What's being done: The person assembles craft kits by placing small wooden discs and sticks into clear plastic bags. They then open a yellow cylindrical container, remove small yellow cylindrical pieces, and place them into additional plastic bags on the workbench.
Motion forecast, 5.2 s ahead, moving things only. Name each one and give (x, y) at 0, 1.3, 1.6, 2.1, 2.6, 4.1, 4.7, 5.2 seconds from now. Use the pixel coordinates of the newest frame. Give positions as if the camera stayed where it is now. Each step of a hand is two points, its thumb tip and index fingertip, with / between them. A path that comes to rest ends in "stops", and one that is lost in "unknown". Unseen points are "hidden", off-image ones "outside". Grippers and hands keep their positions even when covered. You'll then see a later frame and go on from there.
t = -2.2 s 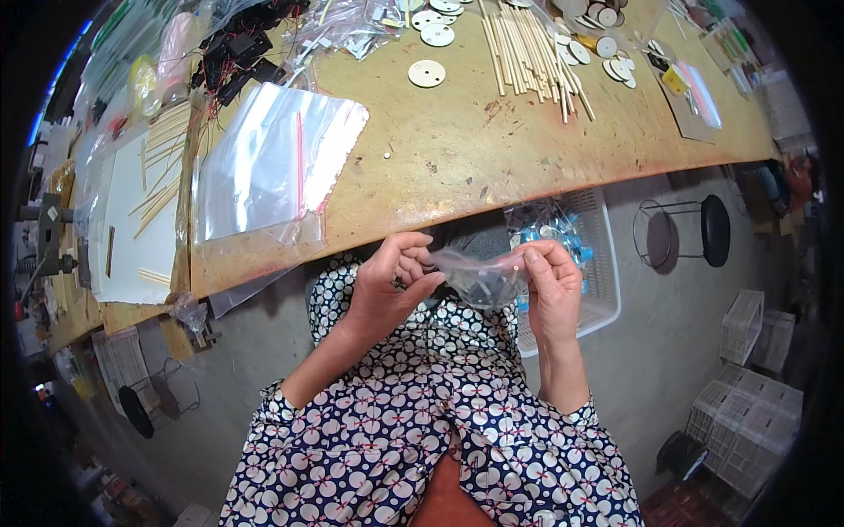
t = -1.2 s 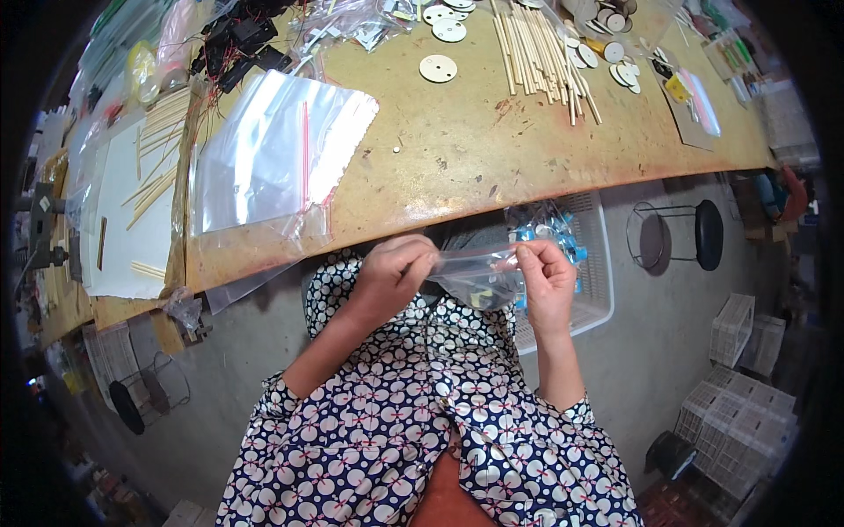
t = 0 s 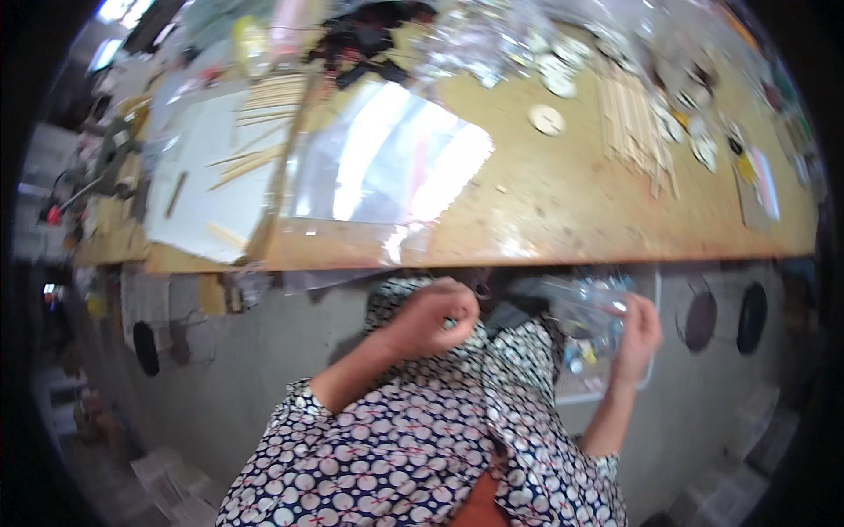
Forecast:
stack of yellow paper cups: (251, 46) (251, 46) (251, 46) (248, 41) (236, 7) (522, 312) (552, 285) (537, 297)
clear plastic sleeve with yellow cups: (251, 49) (251, 49) (251, 49) (250, 43) (237, 8) (520, 311) (551, 275) (539, 286)
left hand: (468, 320)/(467, 318) (427, 215)/(434, 186) (323, 104)/(318, 66) (272, 50)/(253, 47) (233, 92)/(248, 76) (453, 252)/(458, 237) (493, 153)/(520, 146) (542, 155)/(549, 155)
right hand: (630, 300)/(624, 296) (464, 176)/(456, 144) (476, 177)/(471, 146) (465, 168)/(460, 145) (457, 160)/(469, 117) (549, 355)/(584, 319) (530, 366)/(562, 323) (513, 364)/(536, 324)

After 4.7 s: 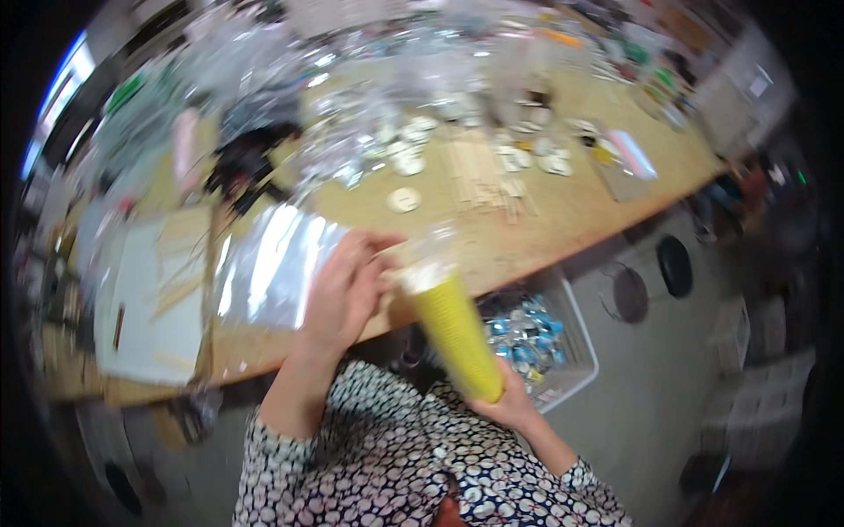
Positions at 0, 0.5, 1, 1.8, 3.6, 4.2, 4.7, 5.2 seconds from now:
stack of yellow paper cups: (455, 329) (426, 343) (428, 349) (428, 351) (390, 315) (353, 327) (324, 350) (320, 372)
clear plastic sleeve with yellow cups: (451, 321) (423, 334) (423, 340) (421, 341) (385, 307) (360, 323) (335, 344) (334, 364)
left hand: (360, 245)/(379, 232) (393, 234)/(399, 233) (411, 269)/(412, 261) (408, 272)/(419, 260) (336, 164)/(344, 166) (382, 185)/(381, 195) (357, 205)/(351, 229) (289, 236)/(302, 284)
right hand: (465, 400)/(477, 356) (451, 405)/(457, 365) (451, 409)/(453, 368) (464, 409)/(447, 381) (350, 222)/(366, 208) (378, 227)/(384, 214) (350, 243)/(354, 231) (338, 287)/(348, 288)

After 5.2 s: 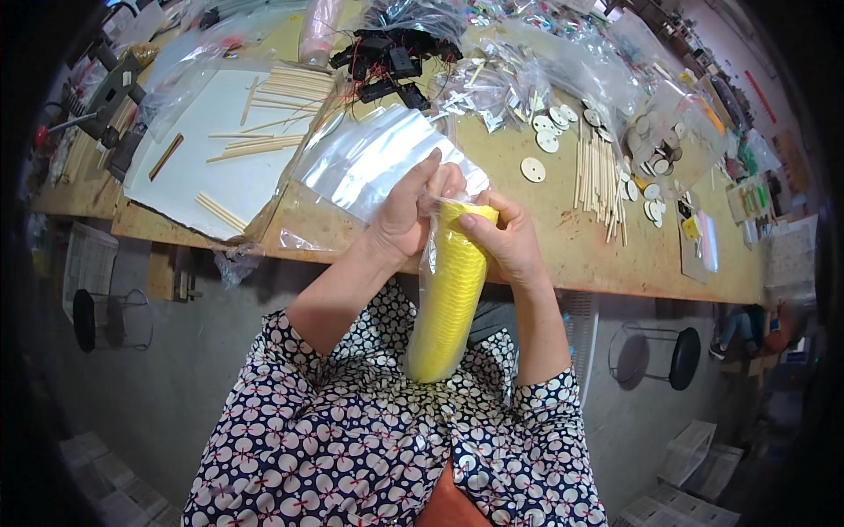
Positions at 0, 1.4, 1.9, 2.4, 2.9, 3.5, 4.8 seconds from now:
stack of yellow paper cups: (450, 292) (455, 285) (447, 279) (434, 288) (430, 278) (410, 272) (243, 150)
clear plastic sleeve with yellow cups: (448, 290) (449, 297) (439, 295) (427, 294) (423, 305) (420, 328) (327, 166)
left hand: (434, 143)/(422, 195) (472, 262)/(482, 241) (441, 287)/(442, 272) (416, 209)/(451, 193) (420, 268)/(409, 256) (409, 344)/(422, 337) (259, 210)/(260, 168)
right hand: (460, 215)/(464, 221) (492, 232)/(465, 200) (449, 283)/(441, 238) (466, 298)/(402, 267) (440, 276)/(409, 254) (416, 350)/(415, 285) (349, 198)/(332, 138)

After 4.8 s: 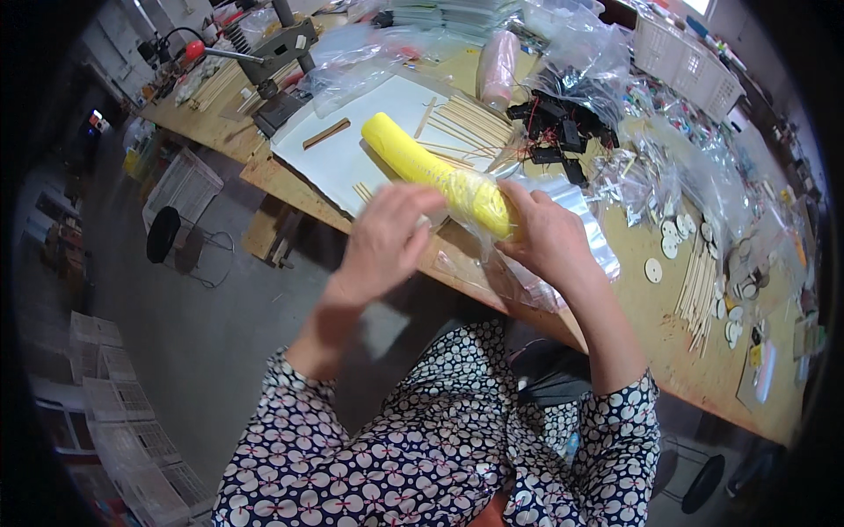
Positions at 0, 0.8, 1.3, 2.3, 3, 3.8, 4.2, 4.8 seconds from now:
stack of yellow paper cups: (422, 163) (389, 162) (391, 163) (396, 167) (533, 383) (510, 378) (492, 377) (498, 379)
clear plastic sleeve with yellow cups: (483, 206) (490, 204) (637, 138) (620, 140) stops
small yellow paper cup: hidden hidden hidden hidden hidden hidden (488, 294) (369, 112)
left hand: (426, 225)/(448, 190) (410, 182)/(417, 145) (415, 187)/(423, 148) (328, 130)/(334, 136) (540, 336)/(541, 332) (498, 324)/(499, 329) (473, 275)/(473, 278) (469, 328)/(473, 323)
right hand: (506, 244)/(507, 186) (507, 242)/(517, 182) (650, 116)/(673, 121) (452, 241)/(470, 180) (549, 355)/(521, 323) (507, 330)/(488, 310) (487, 325)/(478, 307) (481, 328)/(468, 321)

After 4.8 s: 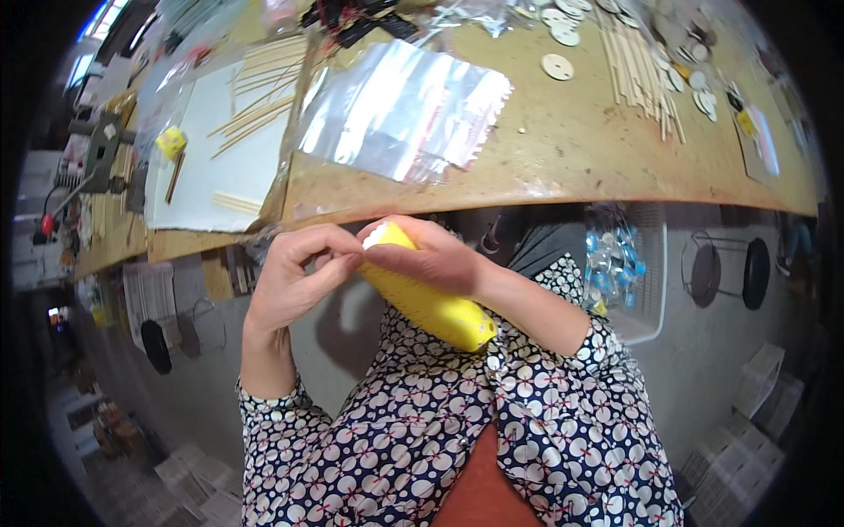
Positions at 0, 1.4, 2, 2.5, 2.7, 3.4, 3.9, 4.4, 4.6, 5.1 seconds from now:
stack of yellow paper cups: (427, 292) (434, 292) (438, 296) (426, 277) (427, 272) (438, 292) (440, 295) (440, 292) stops
small yellow paper cup: hidden hidden (370, 215) (388, 219) (277, 179) (246, 86) stops
small yellow paper cup: hidden hidden hidden hidden hidden (192, 143) (212, 93) stops
left hand: (355, 262)/(357, 253) (366, 237)/(367, 243) (324, 223)/(327, 220) (348, 232)/(345, 236) (246, 202)/(239, 201) (222, 188)/(209, 165) (390, 279)/(394, 269) (384, 274)/(385, 270) (385, 267)/(387, 264) (384, 261)/(383, 263)
right hand: (367, 254)/(366, 249) (370, 259)/(368, 233) (380, 252)/(377, 217) (389, 251)/(390, 220) (394, 248)/(393, 220) (393, 268)/(393, 247) (393, 274)/(390, 255) (393, 276)/(397, 260) (396, 271)/(397, 254) (391, 268)/(397, 243)

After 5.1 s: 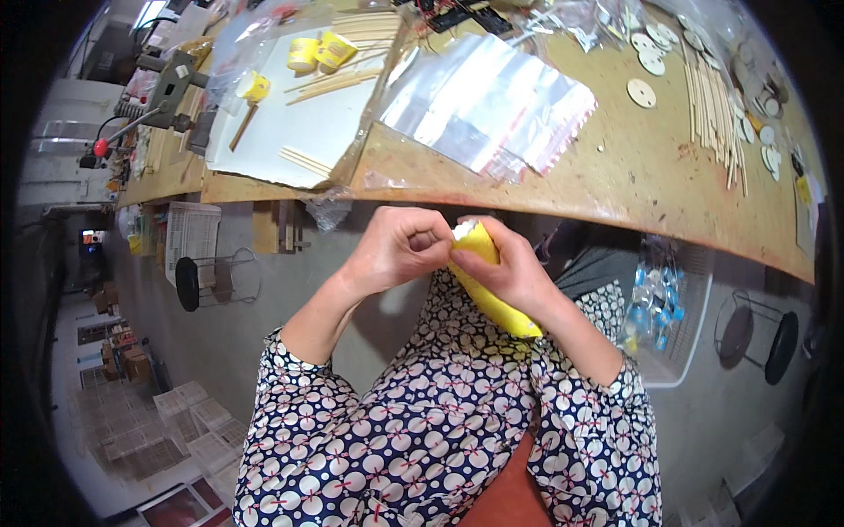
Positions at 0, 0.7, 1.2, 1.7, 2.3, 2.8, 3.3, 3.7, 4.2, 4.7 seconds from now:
small yellow paper cup: hidden hidden hidden (460, 234) (261, 111) stops
small yellow paper cup: hidden hidden hidden hidden (473, 238) (273, 119) stops
small yellow paper cup: hidden hidden hidden hidden hidden hidden hidden (450, 226) (306, 101) (306, 101)
left hand: (446, 248)/(445, 249) (367, 183)/(367, 164) (447, 244)/(452, 245) (441, 227)/(437, 226) (436, 250)/(448, 231) (349, 171)/(351, 149) (456, 258)/(456, 261) (421, 219)/(421, 224) (442, 254)/(451, 236) (460, 247)/(457, 249)
right hand: (451, 256)/(460, 233) (459, 253)/(458, 238) (453, 263)/(458, 246) (456, 260)/(455, 234) (465, 258)/(462, 244) (461, 275)/(463, 250) (465, 275)/(468, 256) (468, 267)/(472, 242) (471, 270)/(478, 256) (472, 268)/(478, 246)

